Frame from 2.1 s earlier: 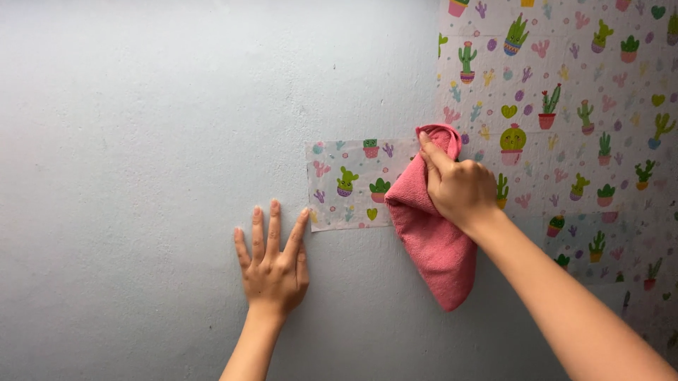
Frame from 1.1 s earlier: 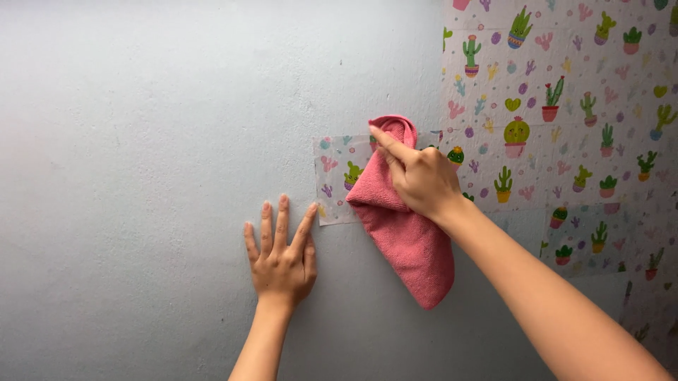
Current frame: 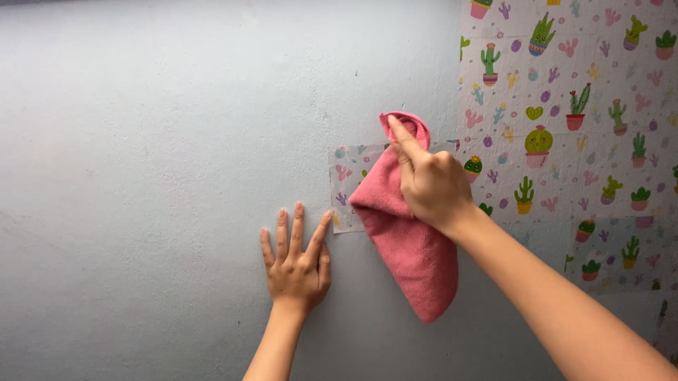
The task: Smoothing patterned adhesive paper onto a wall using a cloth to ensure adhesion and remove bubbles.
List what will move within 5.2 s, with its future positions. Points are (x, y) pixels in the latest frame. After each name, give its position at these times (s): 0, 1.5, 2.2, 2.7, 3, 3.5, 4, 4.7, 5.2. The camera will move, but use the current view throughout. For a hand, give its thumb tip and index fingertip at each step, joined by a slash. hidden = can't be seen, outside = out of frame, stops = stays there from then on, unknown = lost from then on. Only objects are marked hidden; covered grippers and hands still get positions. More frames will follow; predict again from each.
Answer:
pink cloth: (405, 222) (388, 257) (412, 310) (399, 285) (413, 331) (403, 304) (380, 252) (395, 264) (397, 329)
right hand: (398, 150)/(390, 122) (372, 190)/(361, 155) (373, 247)/(348, 220) (378, 227)/(366, 195) (386, 275)/(357, 241) (380, 252)/(367, 223) (364, 191)/(371, 149) (380, 201)/(384, 157) (373, 280)/(357, 243)

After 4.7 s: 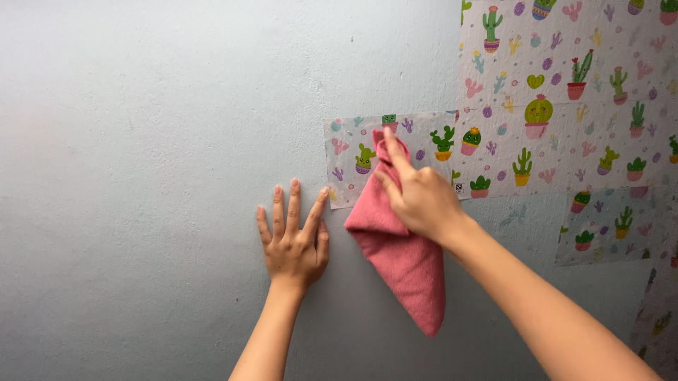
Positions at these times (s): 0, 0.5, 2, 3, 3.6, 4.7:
pink cloth: (395, 236) (396, 299) (419, 249) (437, 289) (457, 281) (459, 210)
right hand: (379, 174)/(382, 129) (372, 253)/(356, 217) (406, 197)/(399, 160) (423, 238)/(395, 201) (441, 228)/(425, 197) (466, 153)/(463, 130)

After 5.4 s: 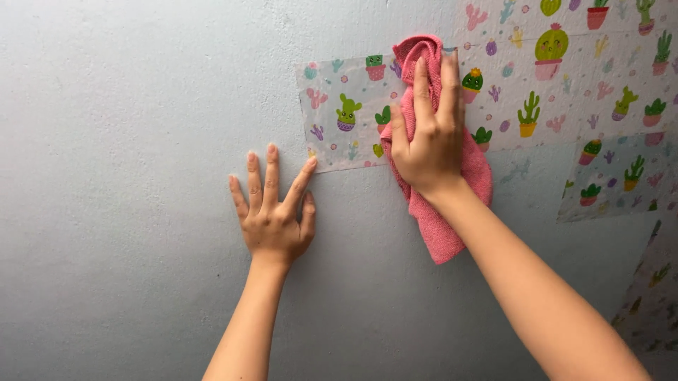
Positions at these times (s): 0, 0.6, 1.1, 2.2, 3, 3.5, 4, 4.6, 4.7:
pink cloth: (434, 155) (419, 152) (413, 137) (378, 190) (433, 145) (405, 200) (415, 241) (411, 238) (402, 250)
left hand: (306, 192)/(311, 159) (305, 195)/(314, 161) (302, 195)/(310, 161) (299, 197)/(295, 159) (298, 198)/(293, 159) (301, 199)/(307, 161) stops
right hand: (396, 102)/(421, 60) (398, 96)/(393, 63) (408, 81)/(398, 45) (342, 157)/(328, 132) (421, 84)/(420, 44) (387, 164)/(372, 142) (359, 243)/(348, 226) (353, 231)/(342, 214) (352, 242)/(343, 223)

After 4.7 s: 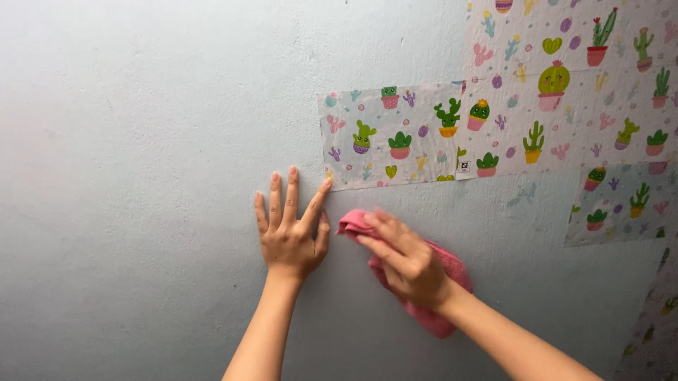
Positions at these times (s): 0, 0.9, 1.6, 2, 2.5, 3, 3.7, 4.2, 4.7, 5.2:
pink cloth: (413, 267) (459, 173) (470, 161) (397, 216) (426, 182) (438, 173) (414, 200) (400, 228) (428, 175) (407, 182)
right hand: (366, 257)/(358, 240) (447, 119)/(448, 93) (472, 108)/(484, 74) (336, 205)/(313, 192) (383, 141)/(374, 111) (439, 124)/(431, 91) (398, 163)/(384, 139) (344, 217)/(323, 200) (396, 132)/(379, 103) (382, 140)/(357, 114)

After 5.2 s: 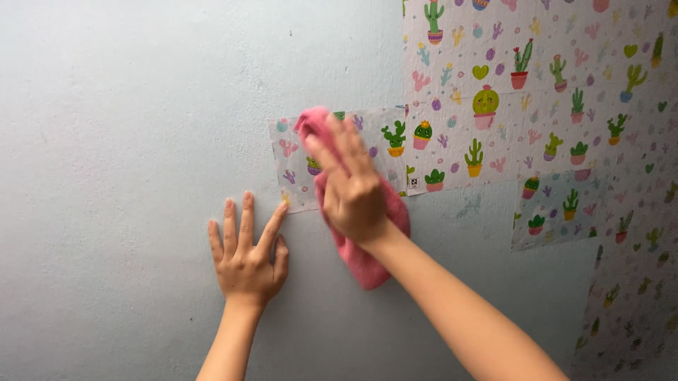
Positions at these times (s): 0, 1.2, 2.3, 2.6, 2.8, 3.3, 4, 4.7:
pink cloth: (356, 201) (343, 244) (387, 182) (365, 227) (353, 264) (357, 229) (360, 228) (353, 222)
right hand: (331, 162)/(304, 139) (291, 231)/(269, 212) (384, 138)/(371, 106) (329, 198)/(307, 179) (308, 248)/(288, 239) (325, 198)/(302, 173) (327, 195)/(306, 171) (311, 191)/(290, 166)

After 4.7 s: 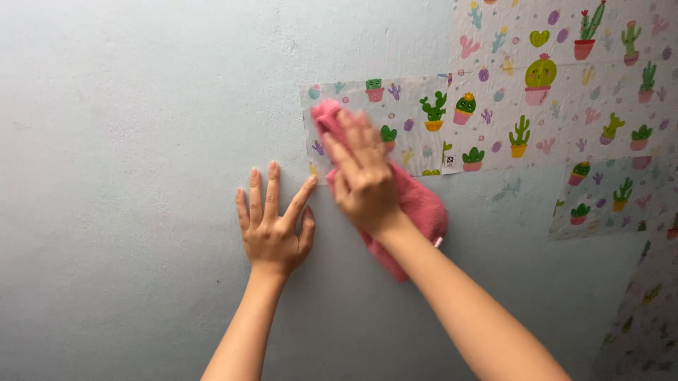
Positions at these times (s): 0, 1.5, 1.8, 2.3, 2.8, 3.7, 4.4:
pink cloth: (386, 196) (380, 208) (373, 225) (371, 229) (367, 236) (365, 240) (458, 286)
left hand: (304, 210)/(313, 178) (305, 211)/(315, 180) (305, 212)/(313, 181) (306, 218)/(311, 187) (307, 219)/(311, 191) (305, 230)/(308, 200) (310, 236)/(312, 204)
right hand: (344, 161)/(323, 133) (343, 175)/(322, 151) (328, 195)/(308, 174) (328, 202)/(307, 181) (325, 211)/(305, 190) (322, 221)/(302, 201) (447, 252)/(426, 239)

